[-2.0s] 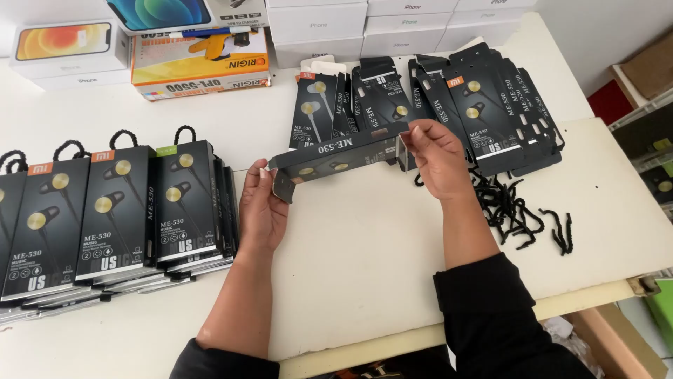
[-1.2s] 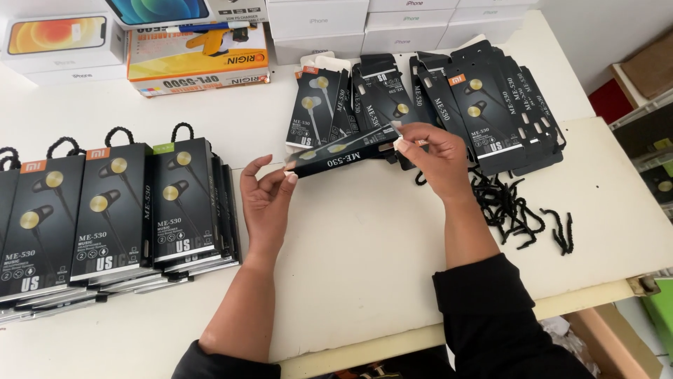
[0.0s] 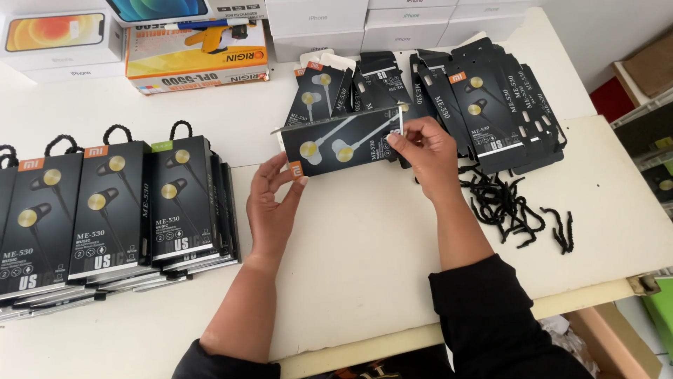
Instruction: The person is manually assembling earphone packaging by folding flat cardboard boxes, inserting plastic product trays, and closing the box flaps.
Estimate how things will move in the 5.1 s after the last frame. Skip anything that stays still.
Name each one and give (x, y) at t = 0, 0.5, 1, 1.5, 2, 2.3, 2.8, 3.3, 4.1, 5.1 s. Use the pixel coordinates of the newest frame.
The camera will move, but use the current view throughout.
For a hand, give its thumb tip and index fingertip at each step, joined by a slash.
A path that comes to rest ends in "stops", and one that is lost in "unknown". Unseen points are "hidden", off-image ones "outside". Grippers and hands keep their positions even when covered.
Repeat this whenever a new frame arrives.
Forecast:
black ME-530 earphone box: (343, 142) (339, 152) (340, 152) (345, 143) (343, 137) (342, 140) (342, 150) (341, 145) (326, 143) (337, 147)
left hand: (304, 184)/(278, 156) (276, 177)/(266, 157) (279, 173)/(251, 156) (301, 182)/(268, 158) (279, 168)/(283, 155) (281, 172)/(275, 159) (312, 183)/(301, 174) (304, 178)/(294, 167) (264, 165)/(270, 157) (280, 167)/(286, 162)
right hand: (391, 137)/(399, 134) (391, 144)/(404, 138) (415, 139)/(402, 141) (403, 137)/(404, 146) (400, 141)/(402, 137) (437, 123)/(410, 103) (398, 135)/(397, 138) (396, 132)/(397, 132) (408, 139)/(389, 131) (391, 158)/(398, 150)

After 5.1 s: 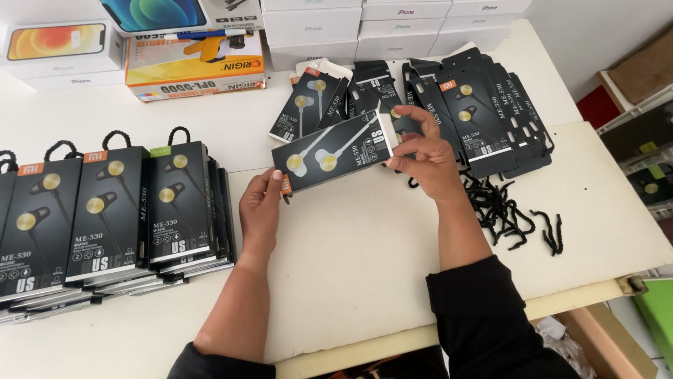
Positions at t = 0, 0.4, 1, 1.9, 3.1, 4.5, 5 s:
black ME-530 earphone box: (332, 153) (332, 154) (328, 168) (320, 163) (303, 177) (346, 188) (352, 180)
left hand: (278, 173)/(283, 168) (293, 181)/(281, 165) (295, 187)/(279, 171) (278, 175)/(267, 169) (307, 192)/(305, 182) (337, 216)/(337, 184) (337, 218)/(334, 179)
right hand: (385, 163)/(392, 156) (377, 146)/(385, 144) (375, 163)/(380, 144) (358, 174)/(367, 162) (352, 181)/(347, 153) (348, 163)/(353, 164) (361, 154)/(365, 157)

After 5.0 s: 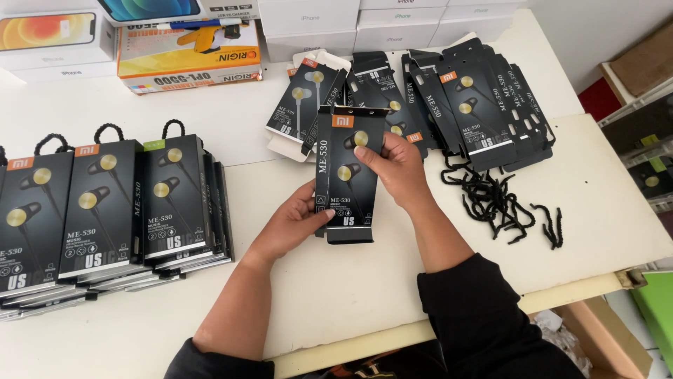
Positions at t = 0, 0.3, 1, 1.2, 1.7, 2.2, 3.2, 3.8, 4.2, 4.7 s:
black ME-530 earphone box: (350, 173) (353, 179) (334, 182) (332, 182) (323, 182) (335, 143) (320, 158) (324, 152) (316, 148) (326, 143)
left hand: (336, 212)/(333, 172) (340, 217)/(342, 181) (324, 197)/(327, 174) (325, 198)/(325, 173) (308, 184)/(310, 164) (294, 177)/(273, 144) (325, 189)/(313, 162) (318, 185)/(291, 154) (313, 181)/(298, 156) (306, 190)/(298, 154)
right hand: (359, 147)/(364, 150) (366, 135)/(368, 140) (343, 169)/(351, 170) (339, 174)/(343, 171) (332, 191)/(334, 180) (345, 162)/(346, 156) (336, 165)/(334, 160) (337, 162)/(347, 158) (346, 156)/(342, 143) (356, 145)/(355, 140)

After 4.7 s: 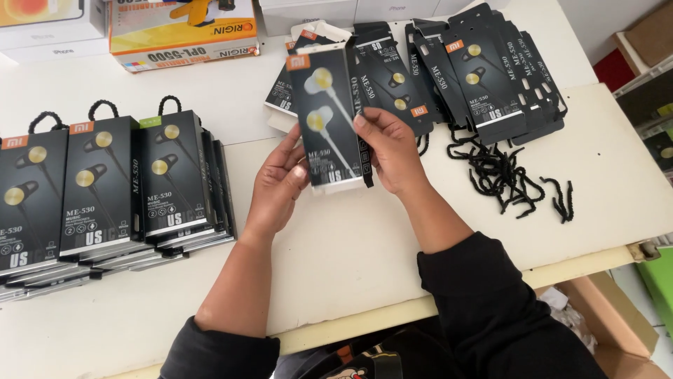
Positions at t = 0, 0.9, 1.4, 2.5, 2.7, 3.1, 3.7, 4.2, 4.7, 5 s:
black ME-530 earphone box: (327, 118) (336, 121) (329, 111) (318, 126) (318, 129) (289, 118) (307, 123) (322, 103) (318, 99) (301, 106)
left hand: (307, 168)/(298, 130) (324, 181)/(312, 137) (331, 179)/(312, 136) (309, 166)/(308, 139) (310, 165)/(299, 144) (283, 148)/(278, 133) (284, 151)/(289, 136) (322, 168)/(285, 125) (290, 159)/(264, 123) (288, 155)/(276, 125)
right hand: (358, 120)/(357, 115) (362, 116)/(356, 97) (347, 129)/(355, 94) (340, 139)/(345, 106) (345, 141)/(343, 121) (358, 145)/(347, 121) (346, 168)/(331, 127) (364, 145)/(348, 117) (342, 158)/(325, 132) (355, 144)/(344, 113)

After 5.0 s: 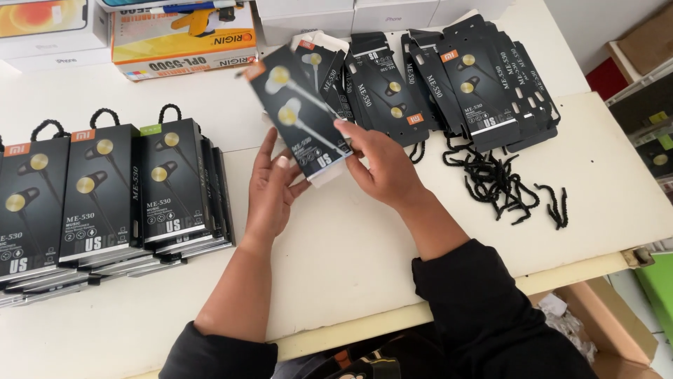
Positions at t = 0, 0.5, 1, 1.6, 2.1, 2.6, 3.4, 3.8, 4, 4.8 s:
black ME-530 earphone box: (299, 114) (281, 118) (269, 123) (281, 125) (276, 123) (268, 122) (272, 126) (272, 126) (271, 121) (317, 132)
left hand: (286, 162)/(274, 132) (298, 163)/(275, 134) (277, 154)/(269, 136) (290, 159)/(281, 140) (283, 154)/(277, 138) (295, 158)/(268, 138) (310, 164)/(270, 144) (309, 165)/(268, 142) (310, 166)/(268, 140) (322, 177)/(295, 138)
right hand: (351, 151)/(341, 121) (347, 157)/(346, 135) (342, 157)/(333, 128) (333, 158)/(340, 140) (338, 152)/(340, 136) (333, 149)/(344, 141) (327, 156)/(342, 145) (327, 155)/(341, 149) (328, 155)/(341, 156) (334, 156)/(342, 119)

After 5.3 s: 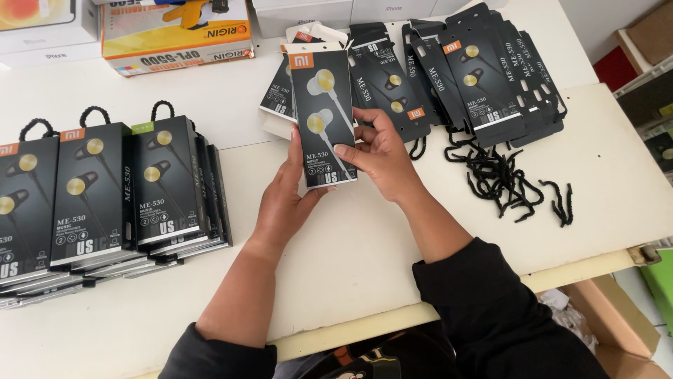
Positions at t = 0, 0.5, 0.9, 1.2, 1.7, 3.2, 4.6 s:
black ME-530 earphone box: (323, 119) (357, 125) (354, 134) (339, 156) (319, 170) (322, 148) (299, 153)
left hand: (332, 188)/(293, 128) (346, 201)/(317, 132) (317, 175)/(308, 146) (316, 179)/(280, 145) (308, 200)/(290, 217) (280, 164)/(261, 139) (268, 158)/(245, 154)
right hand: (338, 149)/(349, 111) (354, 126)/(363, 104) (352, 143)/(368, 111) (332, 167)/(343, 137) (337, 188)/(360, 176) (343, 162)/(387, 147) (362, 132)/(367, 120)

